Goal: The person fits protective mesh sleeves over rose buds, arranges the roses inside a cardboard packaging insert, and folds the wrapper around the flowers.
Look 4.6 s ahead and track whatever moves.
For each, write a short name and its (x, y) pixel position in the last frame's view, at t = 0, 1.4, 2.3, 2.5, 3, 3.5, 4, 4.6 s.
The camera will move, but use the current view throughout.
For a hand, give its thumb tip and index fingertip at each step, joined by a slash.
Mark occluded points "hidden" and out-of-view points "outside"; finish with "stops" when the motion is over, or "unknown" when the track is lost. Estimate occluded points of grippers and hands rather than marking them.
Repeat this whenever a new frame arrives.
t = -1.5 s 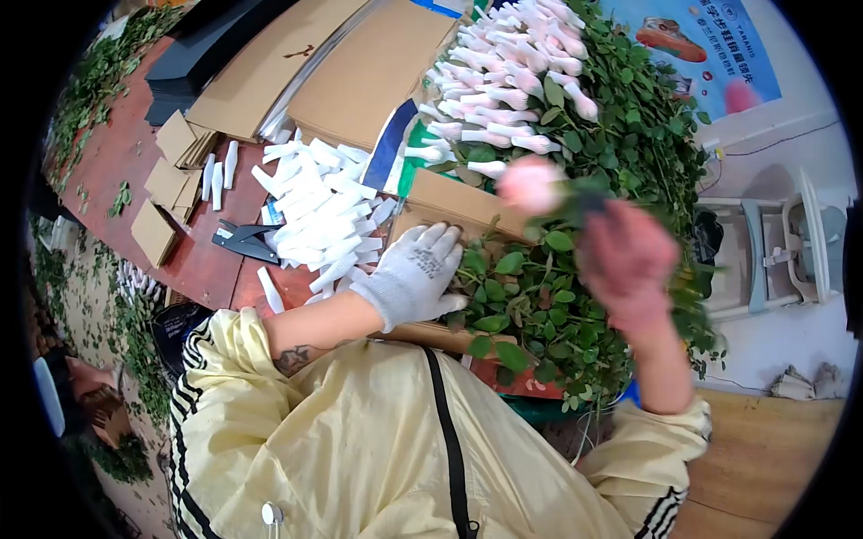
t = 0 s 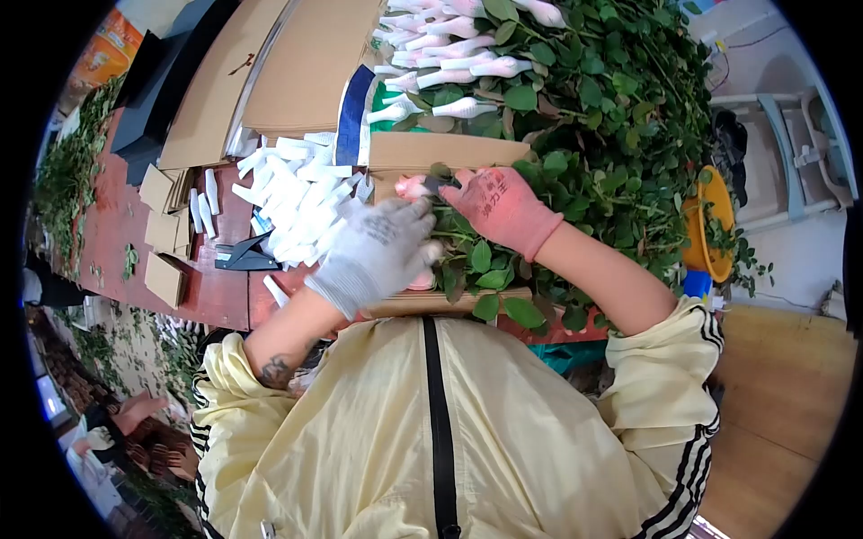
left hand: (433, 255)/(424, 215) (379, 240)/(400, 218) (388, 264)/(401, 255) (388, 265)/(399, 257) (395, 267)/(400, 260) (392, 267)/(407, 255) (415, 312)/(409, 287) (421, 308)/(419, 287)
right hand: (463, 201)/(452, 196) (456, 209)/(446, 185) (447, 264)/(438, 245) (457, 282)/(452, 265) (450, 286)/(448, 265) (445, 274)/(446, 263) (450, 285)/(444, 262) (450, 264)/(441, 239)

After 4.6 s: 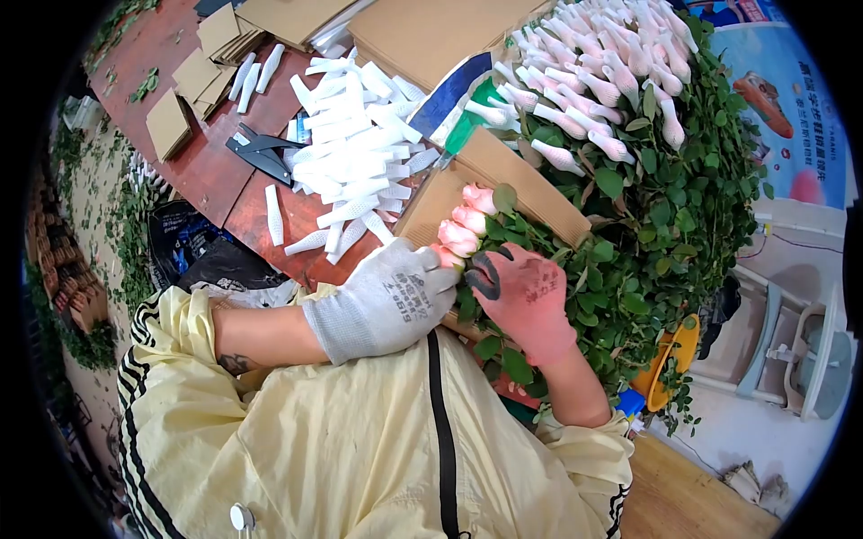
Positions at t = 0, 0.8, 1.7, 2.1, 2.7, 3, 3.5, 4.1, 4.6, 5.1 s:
small cardboard insert: (217, 31) (217, 31) (217, 31) (213, 24) (419, 154) (494, 266) (480, 244) (467, 272) (469, 271) hidden
corrugated cardboard wrapper: (479, 229) (479, 229) (479, 229) (479, 229) (479, 229) (479, 229) (479, 229) (456, 261) (455, 278) (480, 269)
left hand: (432, 317)/(439, 295) (447, 313)/(461, 263) (221, 41)/(197, 37) (224, 35)/(195, 42) (335, 149)/(326, 154) (422, 250)/(416, 240) (446, 293)/(472, 264) (442, 295)/(465, 265) (457, 298)/(507, 251) (459, 254)/(492, 235)
right hand: (477, 290)/(483, 264) (486, 250)/(498, 224) (529, 288)/(547, 247) (533, 285)/(556, 248) (538, 299)/(531, 249) (533, 278)/(522, 271) (548, 217)/(569, 204) (515, 267)/(518, 240) (446, 397)/(467, 375) (498, 403)/(513, 334)

